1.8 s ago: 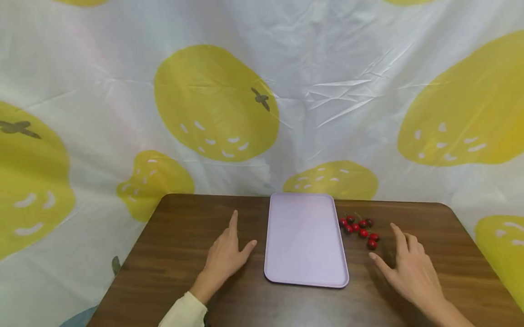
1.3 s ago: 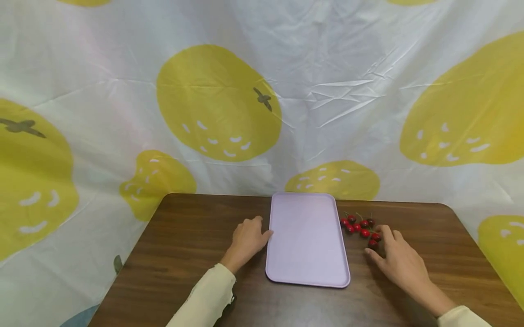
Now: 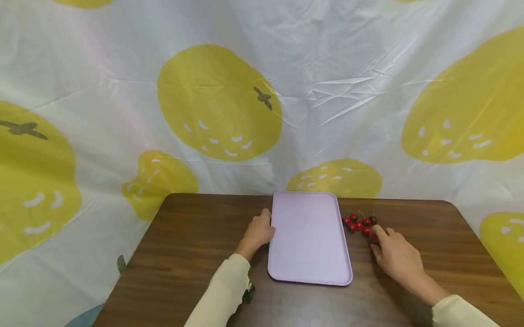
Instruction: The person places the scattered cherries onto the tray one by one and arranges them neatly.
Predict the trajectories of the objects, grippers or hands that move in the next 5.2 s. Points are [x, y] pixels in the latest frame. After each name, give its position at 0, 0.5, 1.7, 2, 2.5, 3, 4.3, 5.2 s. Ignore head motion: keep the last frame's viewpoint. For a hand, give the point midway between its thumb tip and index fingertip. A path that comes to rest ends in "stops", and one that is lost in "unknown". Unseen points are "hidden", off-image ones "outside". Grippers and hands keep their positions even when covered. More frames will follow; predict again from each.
red cherry: [373, 239] [369, 228] [299, 202] [293, 203] stops
right hand: [369, 237] [364, 224] [298, 201] [295, 200] [293, 200] [293, 199] [370, 218] [370, 230]

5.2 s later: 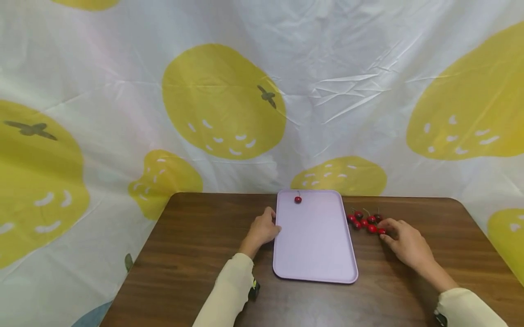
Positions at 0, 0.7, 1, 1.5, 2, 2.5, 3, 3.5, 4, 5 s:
red cherry: [382, 232] [376, 220] [351, 211] [315, 199] [308, 199] stops
right hand: [375, 227] [371, 216] [348, 209] [315, 198] [308, 198] [304, 198] [305, 198] [316, 199] [353, 215] [367, 224]

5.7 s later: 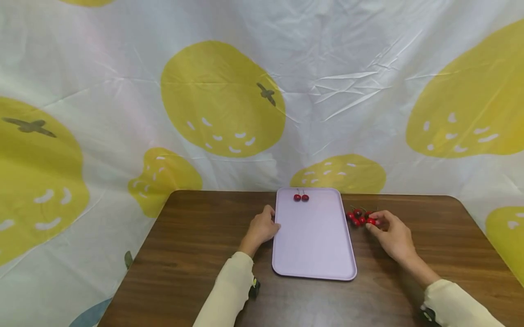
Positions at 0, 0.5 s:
red cherry: [371, 222] [339, 207]
right hand: [365, 218] [336, 204]

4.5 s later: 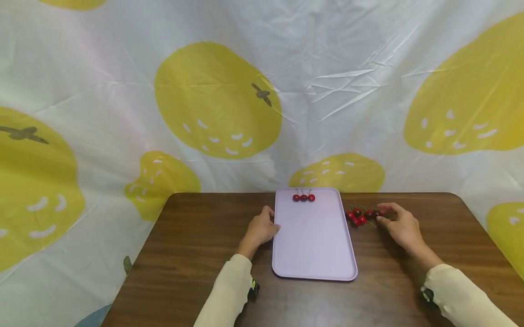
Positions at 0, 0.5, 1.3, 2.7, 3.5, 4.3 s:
dark red cherry: [377, 214] [376, 213] [373, 208] [297, 214] stops
right hand: [374, 208] [371, 209] [368, 202] [299, 211] stops

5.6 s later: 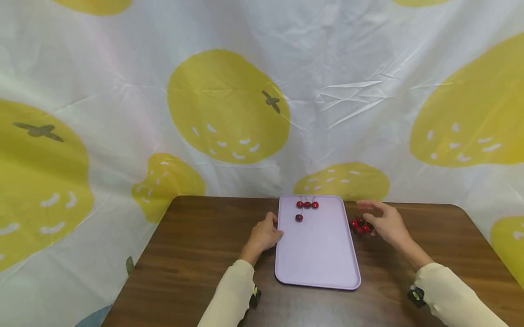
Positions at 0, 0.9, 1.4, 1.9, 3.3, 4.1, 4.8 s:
red cherry: hidden [371, 222] [370, 221] [369, 220] [314, 219] [310, 218] [309, 218]
right hand: [357, 207] [368, 216] [365, 216] [364, 217] [314, 216] [309, 214] [308, 213]

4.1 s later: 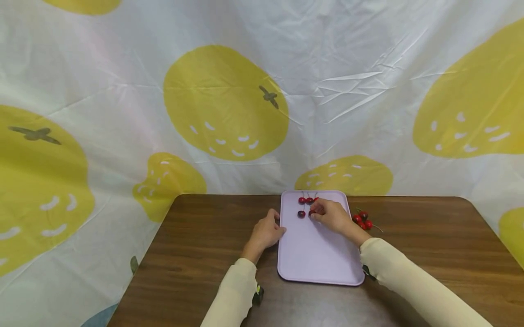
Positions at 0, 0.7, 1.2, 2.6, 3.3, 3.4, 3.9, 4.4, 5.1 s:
red cherry: [363, 215] [363, 215] hidden [364, 216] [364, 216] [364, 216] [365, 214] [363, 211] [330, 208]
right hand: [312, 210] [311, 209] [324, 202] [361, 208] [359, 210] [359, 209] [359, 211] [358, 207] [329, 204]

